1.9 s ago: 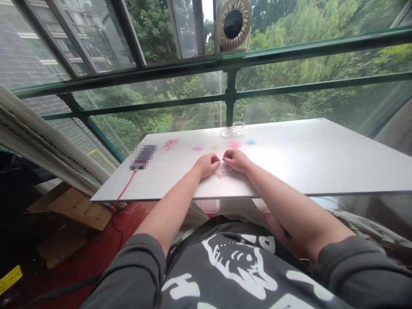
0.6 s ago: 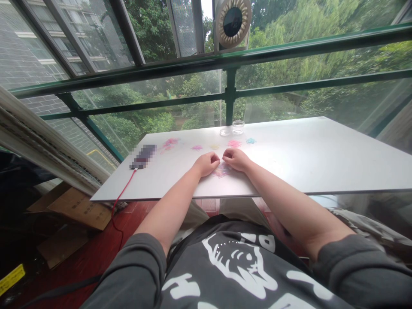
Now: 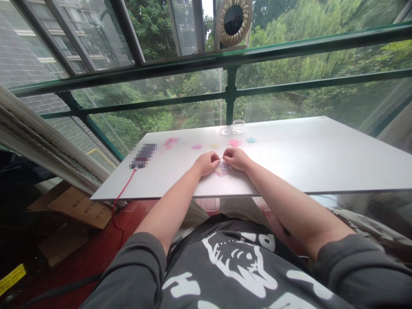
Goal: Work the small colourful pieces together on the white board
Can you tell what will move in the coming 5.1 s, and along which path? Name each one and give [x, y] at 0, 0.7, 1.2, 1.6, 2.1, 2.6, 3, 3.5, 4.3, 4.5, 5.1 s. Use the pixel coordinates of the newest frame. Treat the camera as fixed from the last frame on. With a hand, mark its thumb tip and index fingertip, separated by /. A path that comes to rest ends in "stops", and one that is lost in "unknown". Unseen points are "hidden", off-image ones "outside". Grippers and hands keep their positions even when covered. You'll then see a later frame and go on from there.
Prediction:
small blue elastic band: hidden hidden hidden hidden hidden [222, 157] [223, 157] [223, 157] [223, 157] [230, 152] [239, 146]
left hand: [219, 163]/[219, 162] [219, 163]/[219, 161] [219, 163]/[219, 161] [220, 160]/[220, 157] [218, 160]/[219, 160] [218, 159]/[218, 159] [218, 158]/[218, 160] [217, 157]/[218, 159] [218, 158]/[217, 160] [214, 155]/[214, 157] [214, 155]/[214, 157]
right hand: [226, 159]/[225, 160] [226, 156]/[225, 157] [226, 157]/[225, 158] [225, 158]/[224, 159] [225, 158]/[224, 160] [225, 160]/[223, 160] [224, 159]/[223, 159] [225, 158]/[223, 159] [225, 158]/[223, 159] [231, 153]/[230, 155] [239, 145]/[237, 145]

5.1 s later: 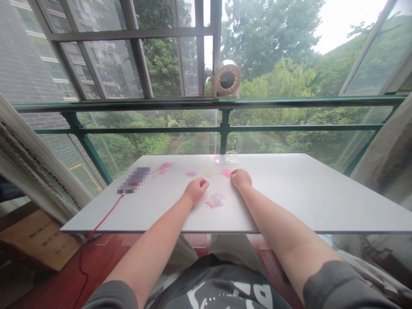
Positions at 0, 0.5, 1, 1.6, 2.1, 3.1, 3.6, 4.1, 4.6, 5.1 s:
small blue elastic band: hidden hidden hidden hidden [216, 189] [216, 189] [223, 182] [218, 188] stops
left hand: [207, 185]/[208, 187] [206, 183]/[208, 186] [207, 190]/[212, 187] [207, 191]/[212, 191] [215, 192]/[216, 190] stops
right hand: [233, 176]/[231, 176] [234, 178]/[232, 174] [223, 195]/[217, 190] [223, 190]/[221, 191] [217, 190]/[217, 190] [218, 190]/[217, 190] [223, 184]/[224, 185] [219, 190]/[218, 191] stops

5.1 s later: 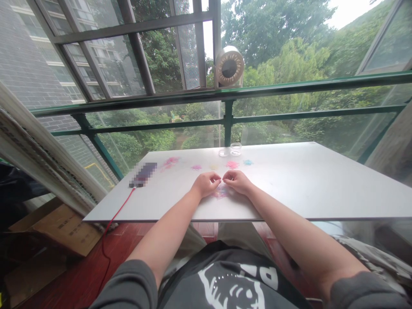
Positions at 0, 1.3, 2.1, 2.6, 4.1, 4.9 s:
small blue elastic band: [223, 179] [224, 178] [224, 179] [224, 179] [237, 170] [239, 168]
right hand: [226, 181]/[224, 182] [226, 180]/[225, 181] [226, 180]/[225, 181] [226, 180]/[225, 181] [239, 170]/[237, 171] [239, 169]/[236, 169]

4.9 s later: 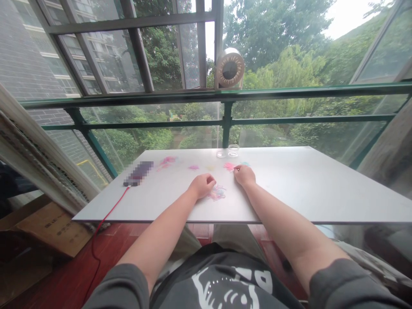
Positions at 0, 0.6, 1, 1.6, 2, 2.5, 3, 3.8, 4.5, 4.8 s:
right hand: [236, 171]/[233, 170] [239, 172]/[233, 170] [241, 171]/[235, 169] [223, 186]/[221, 186] stops

